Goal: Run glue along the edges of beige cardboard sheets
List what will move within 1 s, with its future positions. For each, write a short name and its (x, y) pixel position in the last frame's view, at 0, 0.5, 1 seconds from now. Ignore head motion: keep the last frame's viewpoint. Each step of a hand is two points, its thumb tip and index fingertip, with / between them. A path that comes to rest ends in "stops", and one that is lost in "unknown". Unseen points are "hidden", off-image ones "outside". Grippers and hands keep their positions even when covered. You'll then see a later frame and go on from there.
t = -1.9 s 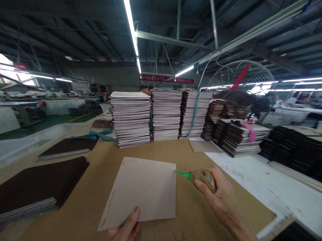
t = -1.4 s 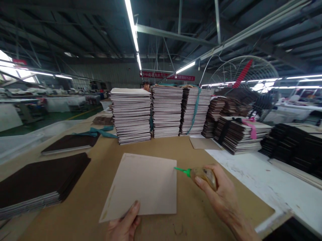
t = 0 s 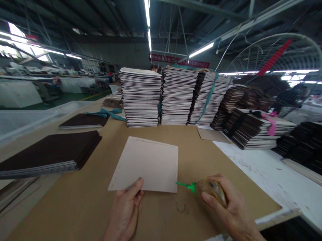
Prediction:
glue bottle with green nozzle: (210, 191) (210, 192) (212, 198)
right hand: (206, 189)/(208, 182) (206, 196)/(208, 187) (207, 197)/(209, 188)

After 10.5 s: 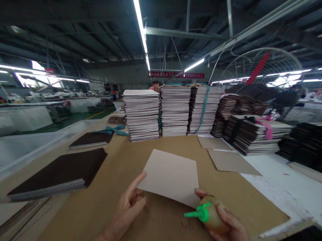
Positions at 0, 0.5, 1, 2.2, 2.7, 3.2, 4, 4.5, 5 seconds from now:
glue bottle with green nozzle: (213, 214) hidden hidden (153, 175) (153, 174) (156, 169) (155, 174) (155, 170) (159, 161)
beige cardboard sheet: (171, 176) (173, 172) (155, 158) (153, 158) (154, 158) (156, 157) (156, 158) (157, 158) (158, 161)
left hand: (146, 194)/(144, 174) (162, 181)/(156, 179) (152, 171)/(152, 173) (151, 171)/(155, 170) (152, 172)/(156, 173) stops

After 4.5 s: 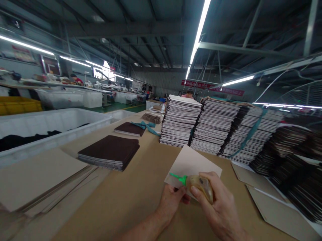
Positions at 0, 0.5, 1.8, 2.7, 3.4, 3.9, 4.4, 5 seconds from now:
glue bottle with green nozzle: (199, 186) (206, 178) (218, 166) (217, 167) (227, 169) (236, 174) (243, 180) (259, 190)
beige cardboard sheet: (193, 171) (192, 174) (194, 177) (194, 177) (195, 177) (196, 178) (196, 177) (194, 175)
left hand: (188, 186)/(188, 187) (188, 186)/(188, 186) (188, 188)/(187, 190) (189, 188)/(188, 191) (190, 188)/(189, 193) (190, 189)/(189, 194) (192, 190)/(190, 196) (190, 189)/(186, 191)
right hand: (198, 185)/(200, 177) (201, 180)/(204, 172) (215, 165)/(220, 158) (215, 166)/(220, 159) (223, 168)/(228, 161) (231, 173)/(235, 167) (241, 179)/(244, 174) (253, 187)/(257, 185)

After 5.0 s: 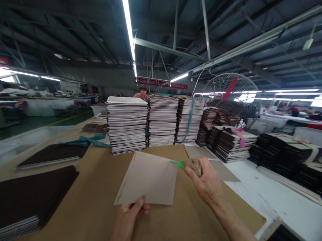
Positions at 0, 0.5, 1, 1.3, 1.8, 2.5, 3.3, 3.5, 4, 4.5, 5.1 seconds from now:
glue bottle with green nozzle: (192, 167) (196, 168) (198, 175) (197, 176) (197, 175) (196, 188) (195, 202) (195, 195) (197, 191) (195, 203) (196, 207)
left hand: (145, 197)/(145, 199) (144, 195)/(144, 199) (144, 196)/(142, 197) (143, 196)/(142, 200) (143, 196)/(141, 199) (141, 195)/(140, 198) (141, 195)/(139, 197) stops
right hand: (189, 167)/(191, 163) (193, 168)/(196, 164) (194, 172)/(197, 169) (193, 174)/(196, 171) (193, 176)/(197, 174) (193, 189)/(197, 184) (192, 202)/(194, 196) (192, 198)/(194, 191) (193, 193)/(196, 186) (193, 205)/(194, 197) (193, 209)/(194, 200)

